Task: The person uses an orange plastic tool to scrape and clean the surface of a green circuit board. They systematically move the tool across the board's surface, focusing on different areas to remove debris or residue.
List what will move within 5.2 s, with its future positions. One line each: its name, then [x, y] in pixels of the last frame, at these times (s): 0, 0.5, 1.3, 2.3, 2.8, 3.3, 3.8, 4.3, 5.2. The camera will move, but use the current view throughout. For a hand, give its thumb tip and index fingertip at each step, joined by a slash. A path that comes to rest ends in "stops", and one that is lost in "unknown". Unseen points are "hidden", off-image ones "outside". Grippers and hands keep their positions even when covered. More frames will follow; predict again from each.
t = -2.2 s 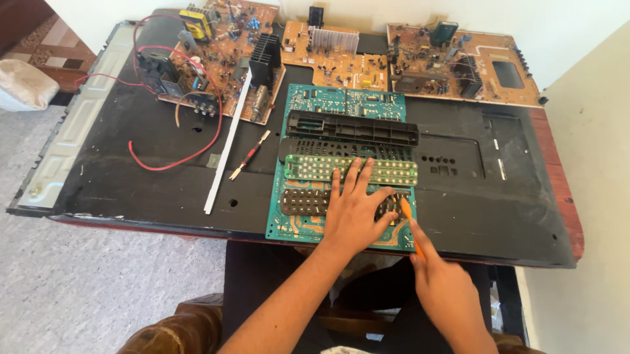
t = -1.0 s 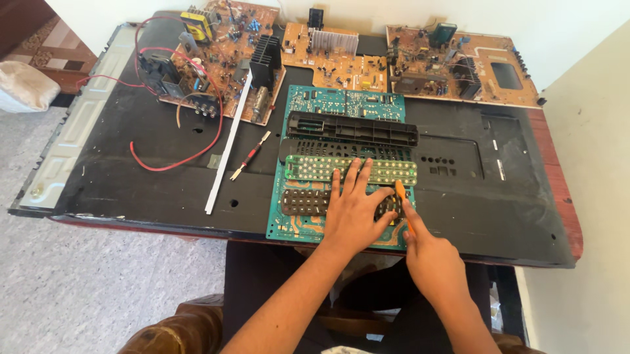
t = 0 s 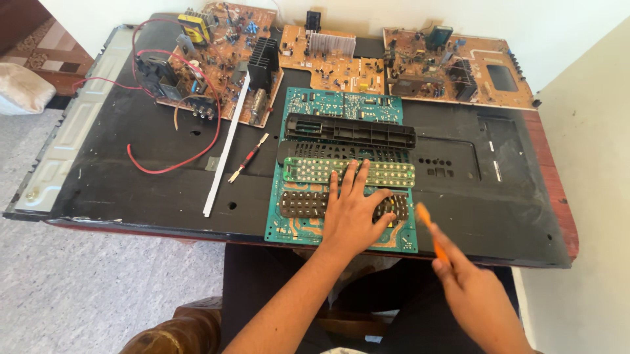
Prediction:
orange plastic toothbrush: [434, 235] [414, 225] [416, 230] [416, 238] [416, 236] [413, 227] [414, 229] [412, 224] [411, 224]
right hand: [436, 263]/[440, 229] [411, 246]/[413, 208] [414, 253]/[416, 218] [416, 267]/[418, 231] [416, 266]/[417, 229] [412, 254]/[414, 217] [411, 254]/[414, 218] [410, 249]/[413, 214] [407, 245]/[411, 210]

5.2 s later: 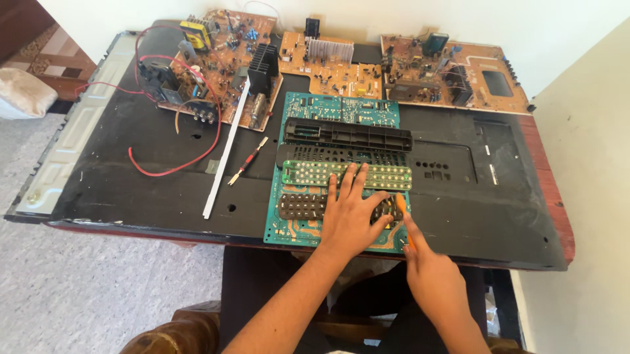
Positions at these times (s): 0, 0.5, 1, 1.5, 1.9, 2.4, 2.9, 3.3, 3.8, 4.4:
orange plastic toothbrush: [408, 226] [431, 231] [408, 230] [426, 223] [409, 226] [399, 226] [396, 225] [402, 224] [387, 226] [402, 226]
left hand: [390, 218]/[385, 195] [391, 219]/[385, 196] [392, 219]/[387, 196] [390, 219]/[385, 197] [395, 222]/[386, 186] [380, 234]/[361, 192] stops
right hand: [405, 246]/[408, 212] [430, 264]/[437, 227] [411, 258]/[412, 222] [422, 251]/[427, 216] [409, 254]/[412, 217] [398, 252]/[400, 216] [396, 255]/[399, 220] [400, 249]/[405, 214] [390, 257]/[391, 221] [401, 253]/[405, 218]

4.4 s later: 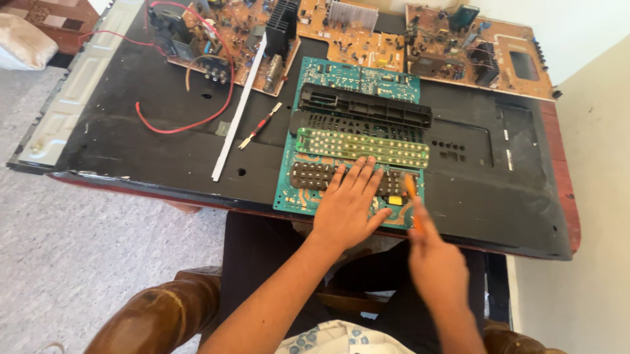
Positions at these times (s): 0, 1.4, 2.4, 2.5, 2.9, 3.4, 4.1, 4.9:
orange plastic toothbrush: [414, 206] [408, 202] [410, 214] [407, 203] [411, 215] [409, 216] [408, 211] [408, 195]
left hand: [391, 210]/[377, 167] [388, 210]/[393, 180] [388, 210]/[393, 178] [387, 210]/[392, 179] [388, 209]/[393, 180] [388, 210]/[394, 179] [389, 210]/[393, 178] [389, 211]/[388, 171]
right hand: [411, 232]/[418, 198] [408, 229]/[410, 194] [408, 246]/[413, 209] [404, 230]/[409, 193] [409, 245]/[414, 209] [408, 250]/[413, 212] [405, 240]/[411, 203] [406, 219]/[411, 183]

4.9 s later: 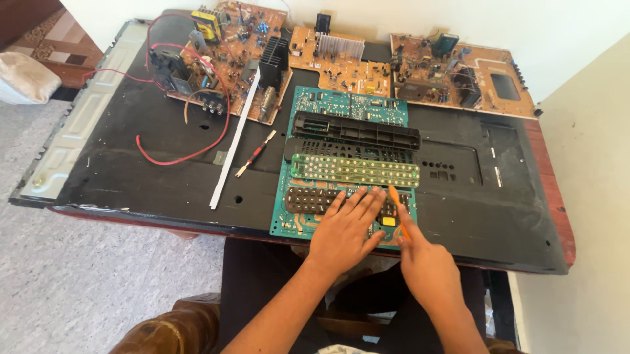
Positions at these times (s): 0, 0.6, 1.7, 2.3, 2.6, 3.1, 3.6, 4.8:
orange plastic toothbrush: [401, 215] [396, 223] [395, 225] [396, 228] [390, 214] [389, 212] [383, 228] [384, 218]
left hand: [384, 232]/[380, 193] [383, 230]/[373, 192] [383, 231]/[373, 193] [382, 230]/[372, 192] [382, 231]/[373, 194] [382, 232]/[373, 193] [381, 230]/[365, 190] [380, 228]/[364, 189]
right hand: [400, 240]/[403, 204] [396, 252]/[397, 215] [395, 253]/[396, 217] [395, 259]/[396, 222] [390, 240]/[391, 206] [388, 236]/[388, 203] [385, 257]/[384, 223] [385, 243]/[383, 210]

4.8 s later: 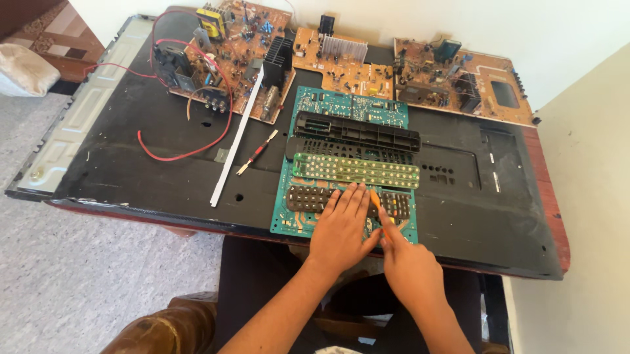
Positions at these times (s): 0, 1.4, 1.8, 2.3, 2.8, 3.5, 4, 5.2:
orange plastic toothbrush: [383, 219] [368, 214] [367, 228] [368, 232] [367, 230] [369, 222] [392, 227] [392, 234]
left hand: [379, 229]/[364, 189] [368, 237]/[352, 194] [369, 236]/[349, 189] stops
right hand: [383, 244]/[382, 211] [369, 236]/[368, 201] [369, 254]/[366, 216] [371, 262]/[367, 222] [372, 258]/[367, 221] [372, 247]/[369, 215] [393, 252]/[392, 216] [395, 258]/[394, 227]

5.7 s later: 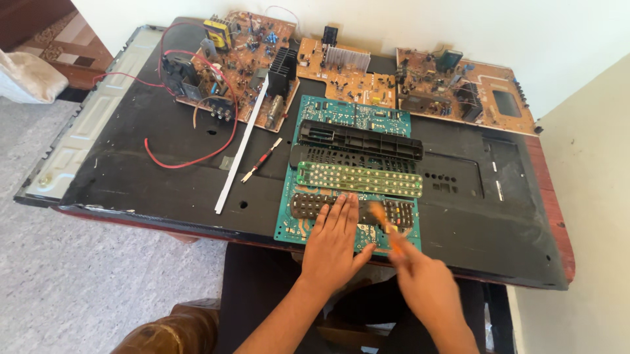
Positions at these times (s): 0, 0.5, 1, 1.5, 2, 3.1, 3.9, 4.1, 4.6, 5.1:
orange plastic toothbrush: [391, 232] [413, 235] [395, 238] [390, 237] [380, 219] [357, 219] [358, 232] [357, 219] [357, 225] [359, 231]
left hand: [374, 244]/[351, 195] [373, 244]/[352, 196] [372, 244]/[365, 203] [372, 242]/[365, 206] [370, 243]/[350, 195] [351, 239]/[336, 199] stops
right hand: [390, 252]/[391, 226] [413, 256]/[414, 227] [398, 266]/[398, 233] [392, 266]/[389, 231] [382, 246]/[380, 210] [359, 245]/[358, 212] [363, 264]/[359, 225] [360, 246]/[358, 213] [360, 253]/[356, 215] [364, 261]/[361, 227]

